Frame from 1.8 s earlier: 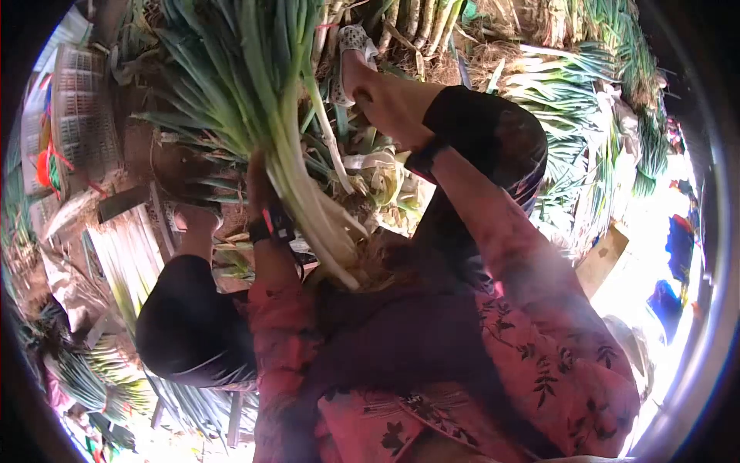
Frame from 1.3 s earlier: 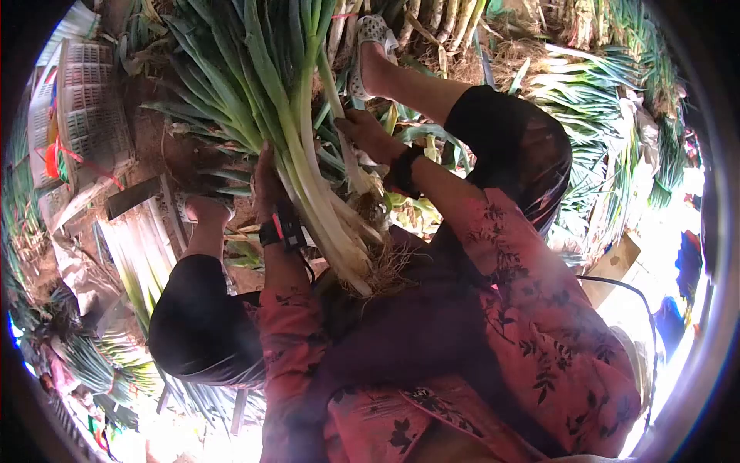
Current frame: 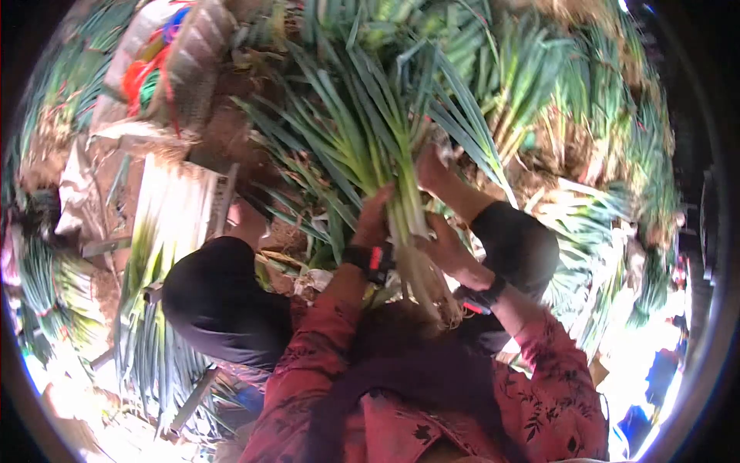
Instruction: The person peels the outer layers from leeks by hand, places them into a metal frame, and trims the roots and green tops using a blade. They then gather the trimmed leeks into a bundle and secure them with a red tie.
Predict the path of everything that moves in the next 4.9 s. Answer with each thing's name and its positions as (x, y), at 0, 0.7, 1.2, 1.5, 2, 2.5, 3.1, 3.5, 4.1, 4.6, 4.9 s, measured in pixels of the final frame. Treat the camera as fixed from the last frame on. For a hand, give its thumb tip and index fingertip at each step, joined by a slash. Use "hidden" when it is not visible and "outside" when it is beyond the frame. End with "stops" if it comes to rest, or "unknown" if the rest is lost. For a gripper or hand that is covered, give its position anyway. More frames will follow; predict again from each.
bunch of peeled leeks: (387, 168) (422, 191) (87, 157) (70, 356) (179, 271) (179, 291) (167, 299) (171, 271) stops
left hand: (394, 192)/(401, 186) (398, 203)/(428, 195) unknown
right hand: (413, 239)/(417, 216) (440, 319)/(435, 283) (221, 400)/(131, 299) (87, 341)/(60, 319) (175, 194)/(149, 188) (174, 241)/(136, 235) (167, 230)/(142, 224) (165, 229)/(141, 224) (189, 223)/(165, 212) (136, 209)/(123, 204) (145, 227)/(140, 225)

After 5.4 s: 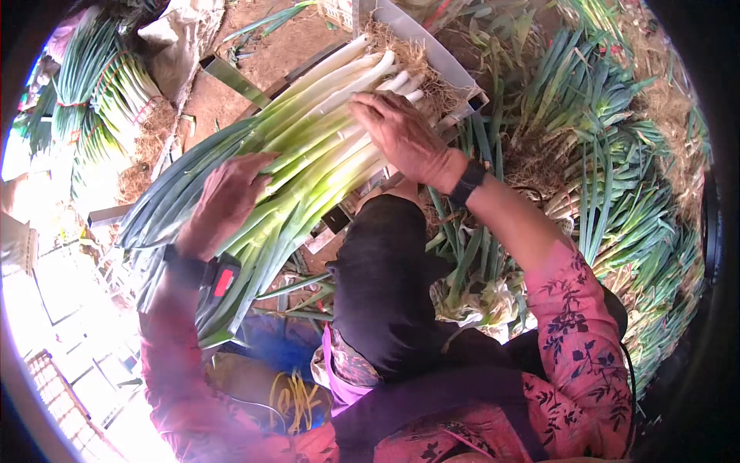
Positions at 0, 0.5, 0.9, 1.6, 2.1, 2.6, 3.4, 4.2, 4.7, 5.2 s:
left hand: (267, 180)/(270, 157) (283, 151)/(288, 126) (272, 138)/(277, 120) (278, 147)/(278, 123) (267, 134)/(264, 113) (255, 149)/(261, 122) (264, 137)/(264, 114) (294, 183)/(270, 121) (265, 178)/(234, 130) (275, 209)/(258, 137)
right hand: (372, 132)/(357, 111) (365, 136)/(357, 124) (352, 129)/(344, 119) (392, 89)/(374, 80) (335, 117)/(327, 88) (351, 131)/(342, 102) (350, 103)/(340, 97) (309, 88)/(309, 79) (328, 102)/(325, 91) (335, 104)/(331, 93)

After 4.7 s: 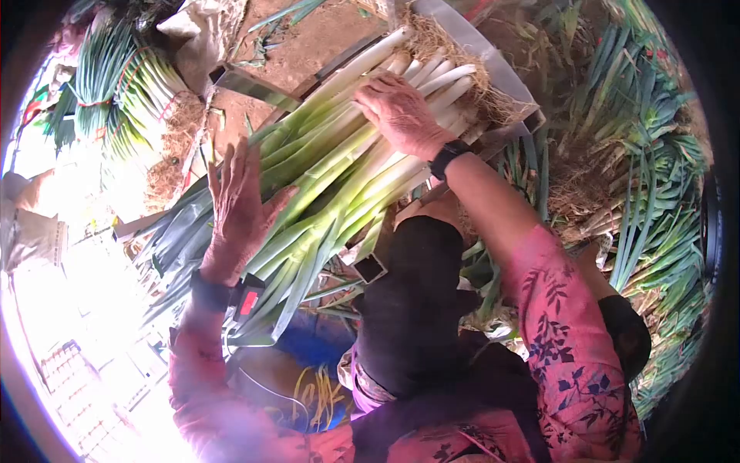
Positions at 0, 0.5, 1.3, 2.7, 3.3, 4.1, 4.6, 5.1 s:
single long leek: (624, 260) (624, 260) (624, 260) (624, 260) (610, 290) (648, 338) (646, 314) (644, 333)
left hand: (295, 196)/(258, 145) (307, 225)/(285, 153) (320, 228)/(288, 155) (604, 315)/(621, 298) (580, 301)/(580, 283) (655, 382)/(652, 371) (672, 370)/(661, 372) unknown
right hand: (364, 108)/(359, 96) (371, 111)/(367, 99) (429, 141)/(421, 114) (645, 368)/(651, 353) (600, 320)/(602, 316) (632, 393)/(637, 395) (586, 393)/(592, 391) (580, 416)/(583, 408)

